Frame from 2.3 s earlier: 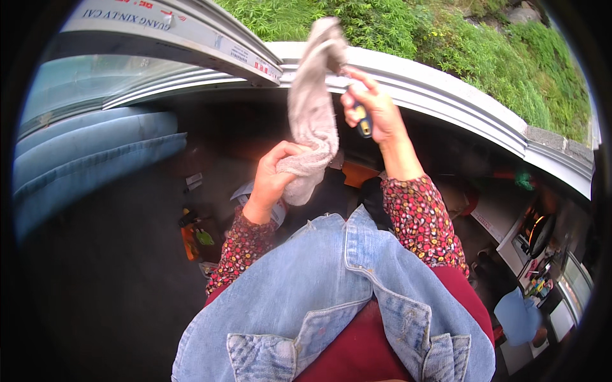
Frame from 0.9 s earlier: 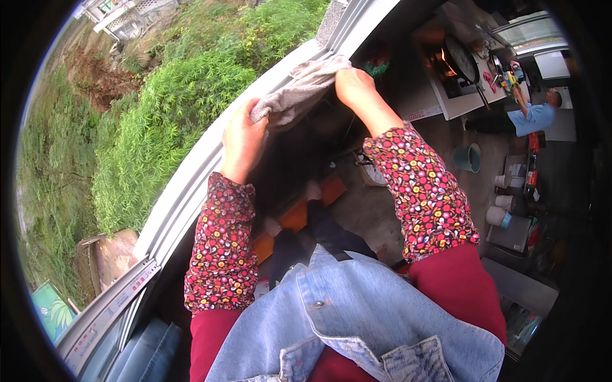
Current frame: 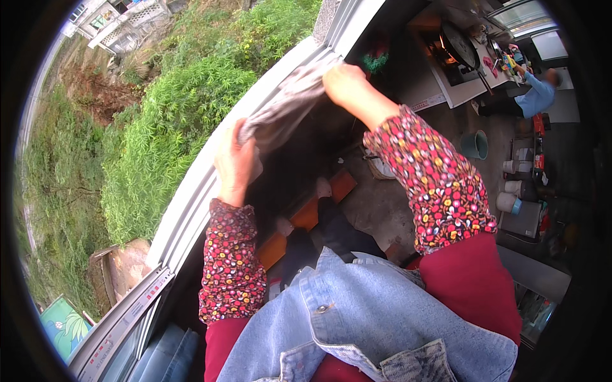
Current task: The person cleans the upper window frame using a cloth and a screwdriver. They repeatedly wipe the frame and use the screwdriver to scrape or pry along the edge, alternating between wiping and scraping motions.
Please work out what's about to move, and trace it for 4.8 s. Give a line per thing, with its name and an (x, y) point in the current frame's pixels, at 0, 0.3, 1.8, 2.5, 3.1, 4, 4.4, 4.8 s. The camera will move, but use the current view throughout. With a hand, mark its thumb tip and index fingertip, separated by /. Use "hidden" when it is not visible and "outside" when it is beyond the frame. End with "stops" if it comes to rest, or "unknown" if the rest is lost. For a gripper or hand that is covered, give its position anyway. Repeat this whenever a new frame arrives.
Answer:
light grey cloth: (285, 107) (279, 112) (214, 151) (243, 149) (304, 100) (223, 218) (250, 159) (303, 96)
blue and yellow screwdriver: hidden hidden (352, 86) (232, 216) (288, 136) (221, 242) (235, 230) (297, 135)
left hand: (251, 136)/(242, 119) (249, 142)/(241, 123) (167, 156)/(169, 139) (220, 192)/(233, 182) (282, 116)/(290, 111) (213, 225)/(218, 212) (224, 205)/(234, 191) (295, 119)/(300, 114)
right hand: (331, 85)/(333, 84) (320, 97)/(320, 96) (342, 92)/(345, 72) (262, 109)/(268, 89) (314, 64)/(327, 46) (202, 189)/(201, 170) (264, 102)/(273, 85) (310, 71)/(320, 50)

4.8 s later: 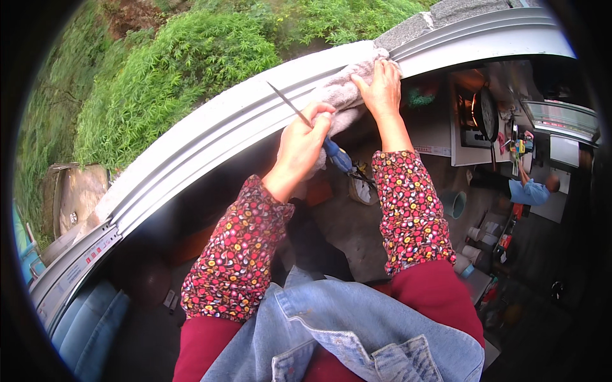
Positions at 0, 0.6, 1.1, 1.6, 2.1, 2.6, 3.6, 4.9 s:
light grey cloth: (340, 96) (319, 110) (197, 199) (361, 116) (314, 132) (164, 177) (208, 152) (382, 121)
blue and yellow screwdriver: (320, 136) (298, 156) (201, 245) (345, 171) (292, 191) (165, 266) (296, 178) (414, 98)
left hand: (327, 118)/(333, 115) (304, 137)/(313, 134) (200, 222)/(208, 215) (353, 156)/(360, 149) (301, 170)/(310, 166) (160, 237)/(168, 222) (181, 186)/(178, 161) (397, 154)/(384, 124)
right hand: (355, 74)/(377, 59) (332, 73)/(350, 68) (185, 154)/(198, 138) (368, 74)/(391, 69) (333, 85)/(353, 77) (180, 117)/(193, 108) (297, 182)/(289, 175) (418, 102)/(416, 94)

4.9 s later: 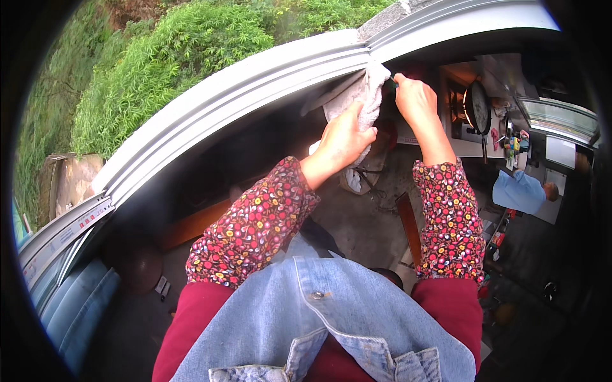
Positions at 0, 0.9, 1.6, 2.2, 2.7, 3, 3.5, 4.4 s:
light grey cloth: (360, 100) (277, 141) (168, 198) (146, 221) (140, 153) (294, 108) (351, 109) (216, 159)
blue and yellow screwdriver: (395, 82) (337, 90) (195, 143) (161, 185) (201, 123) (392, 114) (407, 98) (254, 112)
left hand: (373, 132)/(362, 104) (276, 189)/(268, 161) (181, 224)/(171, 210) (166, 240)/(155, 229) (178, 230)/(161, 200) (270, 231)/(267, 178) (351, 141)/(349, 115) (231, 198)/(226, 175)
right hand: (399, 86)/(397, 78) (343, 96)/(337, 88) (197, 147)/(191, 140) (157, 187)/(156, 183) (195, 109)/(180, 102) (405, 117)/(383, 88) (403, 104)/(403, 91) (257, 117)/(244, 107)

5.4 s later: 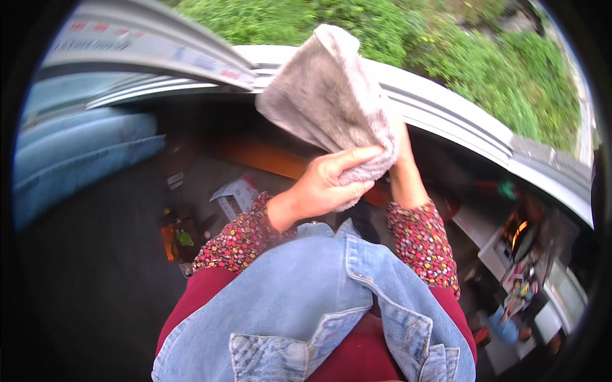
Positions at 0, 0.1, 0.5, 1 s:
light grey cloth: (330, 100) (353, 99) (506, 180) (486, 167)
blue and yellow screwdriver: (485, 185) (489, 191) (504, 213) (504, 172)
left hand: (367, 185)/(378, 150) (384, 185)/(398, 150) (454, 240)/(478, 216) (473, 196)/(479, 175)
right hand: (365, 107)/(358, 95) (384, 106)/(379, 92) (518, 197)/(520, 181) (503, 175)/(506, 169)

